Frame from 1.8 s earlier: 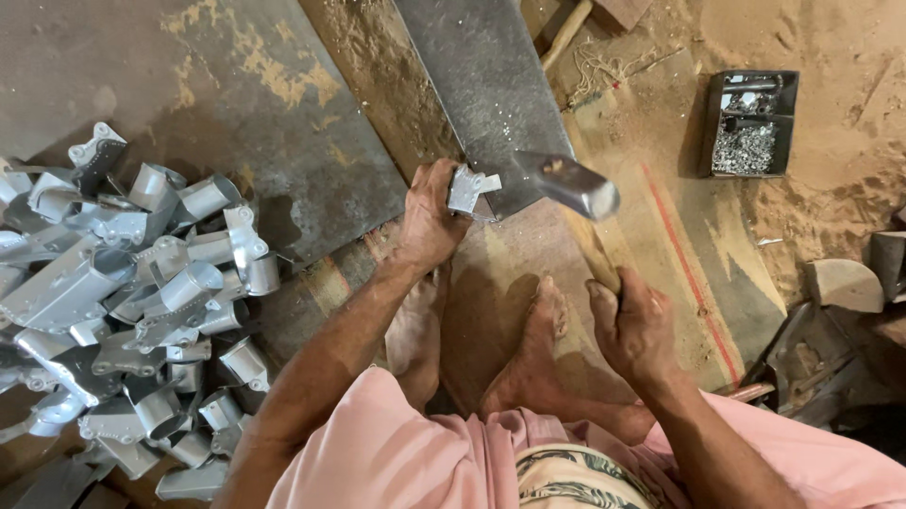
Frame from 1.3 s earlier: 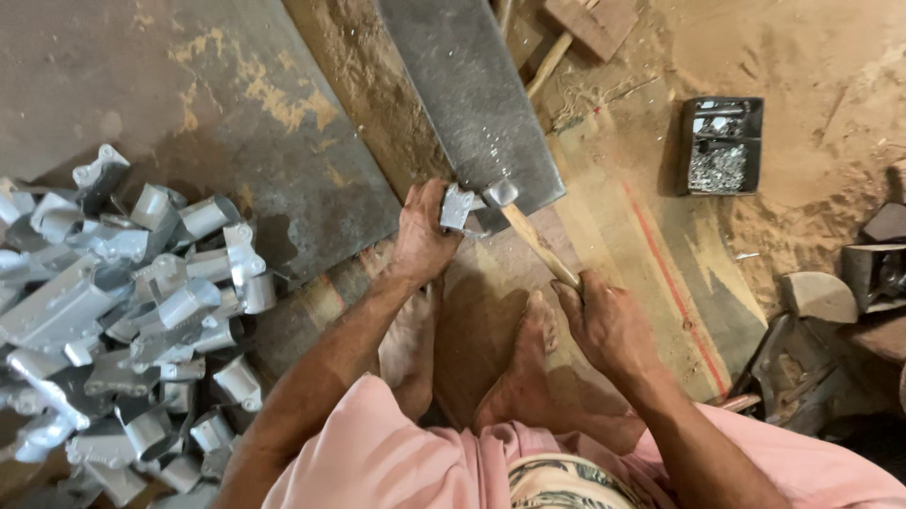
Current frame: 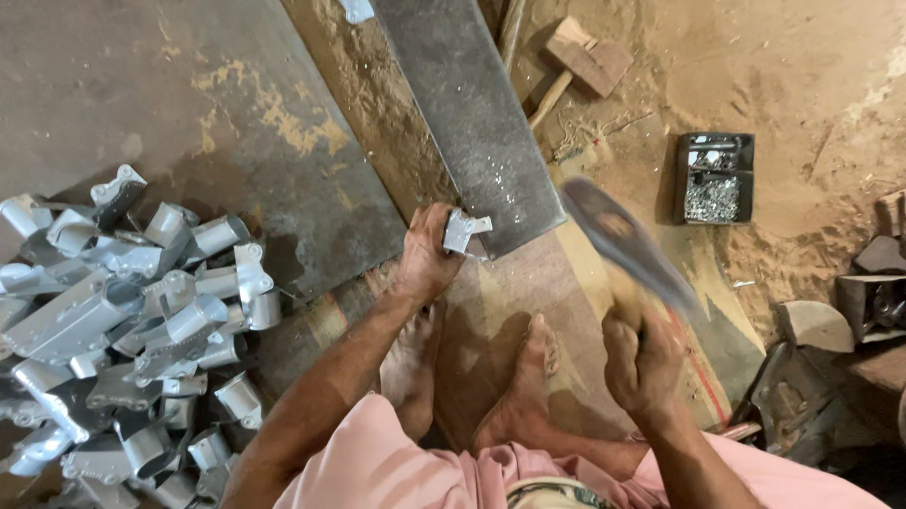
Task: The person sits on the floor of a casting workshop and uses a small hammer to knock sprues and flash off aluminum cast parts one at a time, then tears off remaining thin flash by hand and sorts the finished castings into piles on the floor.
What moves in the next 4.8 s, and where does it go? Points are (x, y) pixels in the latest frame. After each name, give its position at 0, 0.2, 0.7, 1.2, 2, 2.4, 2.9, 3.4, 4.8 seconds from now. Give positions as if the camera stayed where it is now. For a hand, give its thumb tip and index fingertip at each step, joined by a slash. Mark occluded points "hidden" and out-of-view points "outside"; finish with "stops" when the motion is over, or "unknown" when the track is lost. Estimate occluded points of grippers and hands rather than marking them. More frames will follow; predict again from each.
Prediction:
small wooden-handled hammer: (627, 288) (536, 261) (651, 254) (560, 255) (614, 258) stops
silver metal socket bracket: (463, 232) (462, 231) (488, 208) (485, 206) (280, 245) (197, 272) (65, 377) stops
silver metal socket bracket: hidden outside outside outside outside outside outside outside (423, 213)
left hand: (458, 245)/(455, 215) (461, 243)/(455, 212) (495, 230)/(487, 177) (496, 225)/(496, 175) (307, 256)/(307, 233) (194, 269)/(212, 242) (324, 37)/(300, 8) outside (445, 237)/(435, 217)
right hand: (617, 314)/(611, 319) (555, 299)/(571, 305) (639, 297)/(635, 317) (579, 295)/(591, 301) (632, 270)/(645, 287) (620, 272)/(629, 284) (626, 275)/(619, 272) (626, 278)/(620, 273) (501, 229)/(502, 216)

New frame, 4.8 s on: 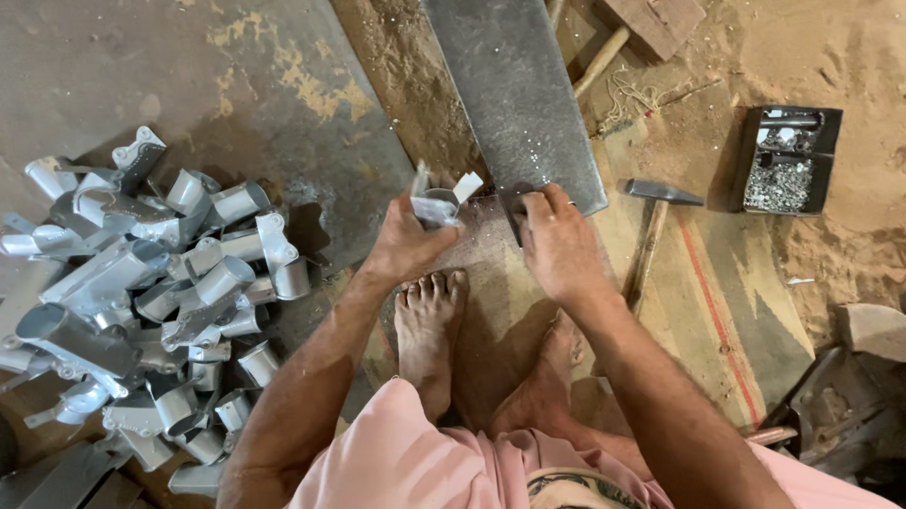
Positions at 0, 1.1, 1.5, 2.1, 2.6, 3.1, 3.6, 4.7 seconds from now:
small wooden-handled hammer: (650, 243) (650, 243) (650, 243) (646, 254) (610, 275) (596, 276) (561, 269) (692, 260)
silver metal socket bracket: (439, 202) (459, 202) (469, 205) (491, 219) (490, 220) (490, 220) (491, 221) (491, 193)
left hand: (463, 226)/(453, 203) (478, 227)/(470, 196) (484, 224)/(477, 194) (492, 240)/(489, 208) (495, 237)/(487, 210) (493, 237)/(485, 211) (497, 237)/(486, 204) (516, 224)/(501, 166)
right hand: (526, 220)/(528, 205) (525, 214)/(534, 206) (516, 219)/(521, 212) (622, 282)/(650, 285) (633, 337)/(639, 336) (606, 329)/(620, 328) (593, 337)/(611, 330) (681, 315)/(678, 318)

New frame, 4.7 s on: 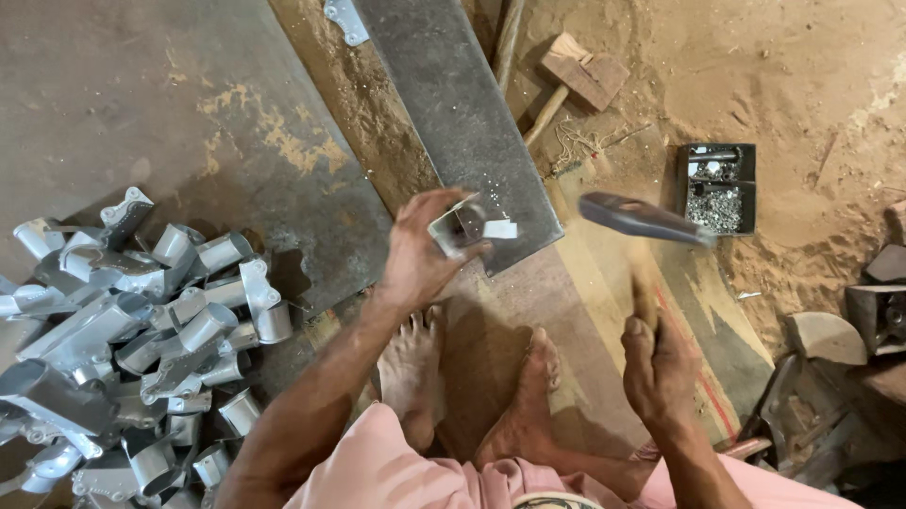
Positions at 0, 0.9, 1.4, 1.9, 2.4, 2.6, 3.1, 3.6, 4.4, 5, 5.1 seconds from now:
small wooden-handled hammer: (643, 274) (625, 268) (606, 260) (606, 260) (606, 260) (606, 260) (606, 260) (608, 281) (542, 291) (532, 284) (549, 295)
silver metal socket bracket: (462, 228) (258, 248) (164, 324) stops
silver metal socket bracket: (345, 20) (345, 20) (345, 20) outside (296, 129) (339, 249) (376, 220) (439, 251) (457, 254) stops
left hand: (484, 251)/(466, 201) (317, 254)/(293, 240) (337, 131)/(329, 120) outside (282, 161)/(273, 132) (332, 247)/(338, 214) (390, 255)/(373, 223) (449, 266)/(448, 243) (462, 262)/(457, 236) stops
right hand: (636, 323)/(635, 327) (613, 311)/(619, 326) (610, 303)/(601, 293) (583, 302)/(586, 309) (592, 298)/(586, 294) (545, 267)/(544, 261) (482, 240)/(488, 232) (602, 312)/(628, 308) (571, 337)/(575, 347) (558, 342)/(570, 334) (560, 340)/(571, 331)

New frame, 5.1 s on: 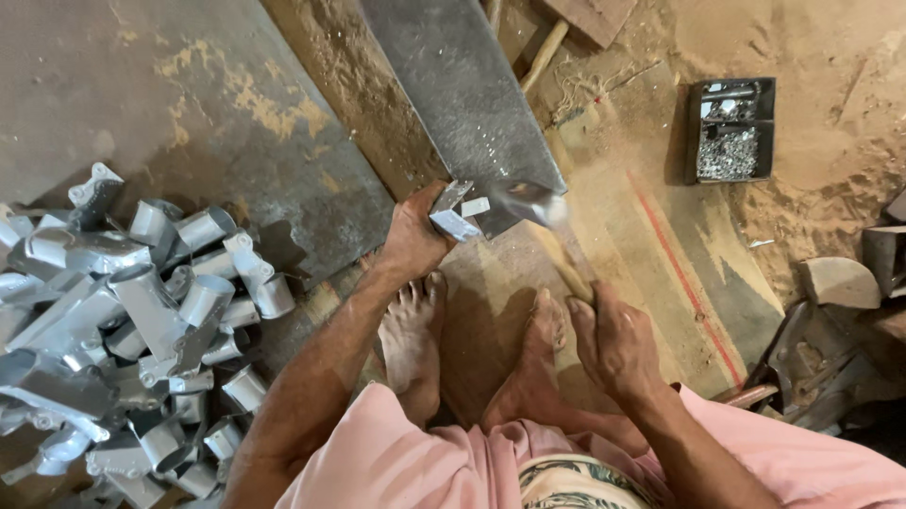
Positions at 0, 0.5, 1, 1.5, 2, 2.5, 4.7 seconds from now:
small wooden-handled hammer: (556, 253) (562, 259) (556, 230) (581, 224) (638, 247) (603, 214) hidden
silver metal socket bracket: (456, 213) (455, 211) (451, 207) (477, 177) (411, 181) (399, 222) hidden
left hand: (466, 224)/(457, 195) (462, 220)/(454, 195) (459, 221)/(434, 178) (487, 192)/(473, 141) (459, 220)/(430, 185) (430, 255)/(422, 220) (375, 390)/(364, 390)
right hand: (569, 300)/(581, 290) (585, 282)/(571, 306) (573, 271)/(581, 271) (595, 264)/(595, 264) (667, 233)/(681, 243) (451, 287)/(427, 232) unknown

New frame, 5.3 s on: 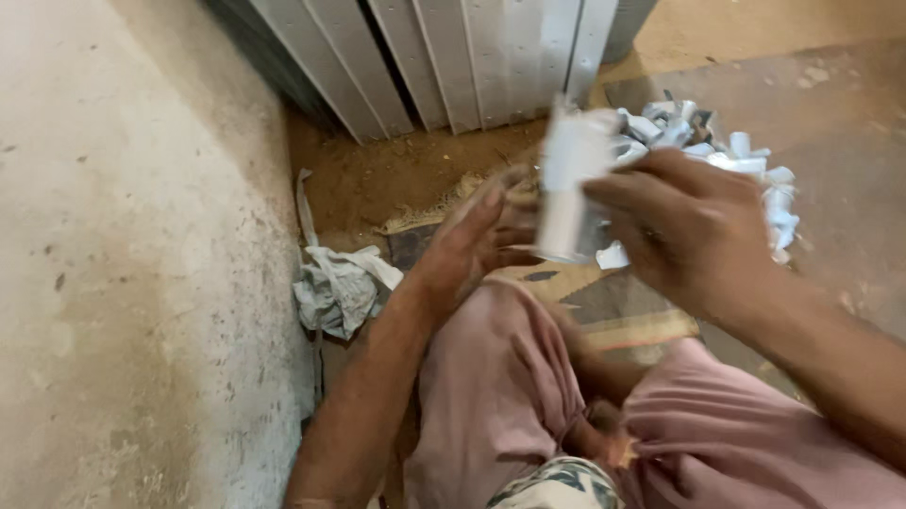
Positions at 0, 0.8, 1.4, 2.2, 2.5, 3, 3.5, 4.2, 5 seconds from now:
silver metal socket bracket: (573, 184) (530, 144) (489, 182) (403, 128) stops
silver metal socket bracket: (561, 176) (561, 176) (561, 176) (527, 224) (512, 208) (539, 214) (500, 221) (398, 111) (398, 111)
silver metal socket bracket: (595, 207) (595, 207) (595, 207) (595, 207) (595, 207) (595, 207) (595, 207) (509, 205) (538, 220)
left hand: (489, 193)/(514, 175) (535, 182)/(514, 146) (480, 189)/(475, 173) (533, 182)/(525, 177) (510, 164)/(513, 173) (549, 204)/(529, 168) (501, 194)/(498, 177) (517, 167)/(519, 177) (536, 199)/(534, 199)
right hand: (610, 205)/(595, 184) (537, 172)/(533, 165) (501, 189)/(502, 171) (551, 153)/(551, 135) (521, 204)/(520, 179) (545, 183)/(542, 185) (540, 195)/(541, 181) (538, 189)/(537, 192) (554, 199)/(552, 201)

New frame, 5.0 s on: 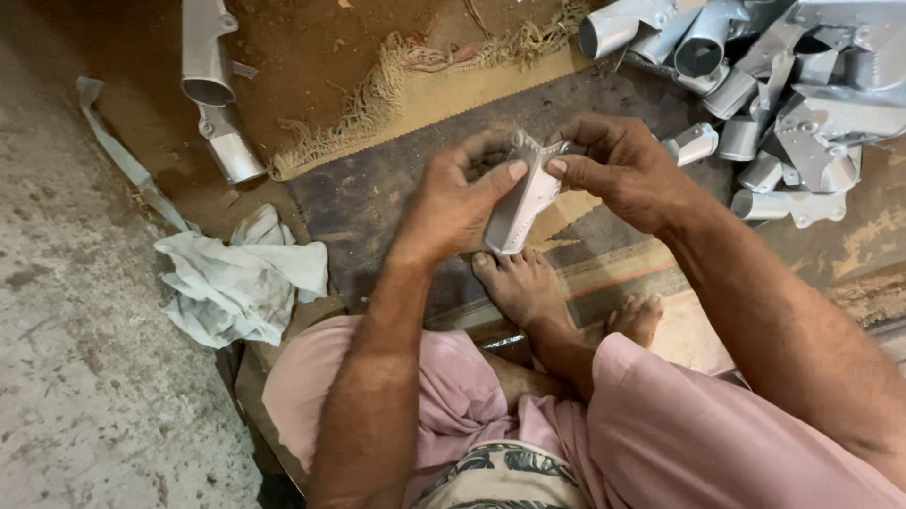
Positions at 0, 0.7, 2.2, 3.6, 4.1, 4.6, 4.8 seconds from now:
silver metal socket bracket: (524, 195) (281, 70) stops
silver metal socket bracket: (688, 146) (650, 157) (444, 145) (220, 106) (220, 106) (220, 106) hidden
silver metal socket bracket: (623, 24) (623, 24) (623, 24) (493, 142) (534, 172) (338, 107) (179, 71)
left hand: (520, 167)/(516, 140) (448, 159)/(395, 84) (445, 142)/(432, 107) (478, 121)/(468, 107) (530, 161)/(497, 95) (353, 118)/(323, 70) (356, 120)/(263, 58)
right hand: (551, 165)/(547, 156) (669, 135)/(671, 115) (527, 125)/(542, 71) (506, 178)/(495, 144) (540, 140)/(537, 136) (562, 37)/outside outside

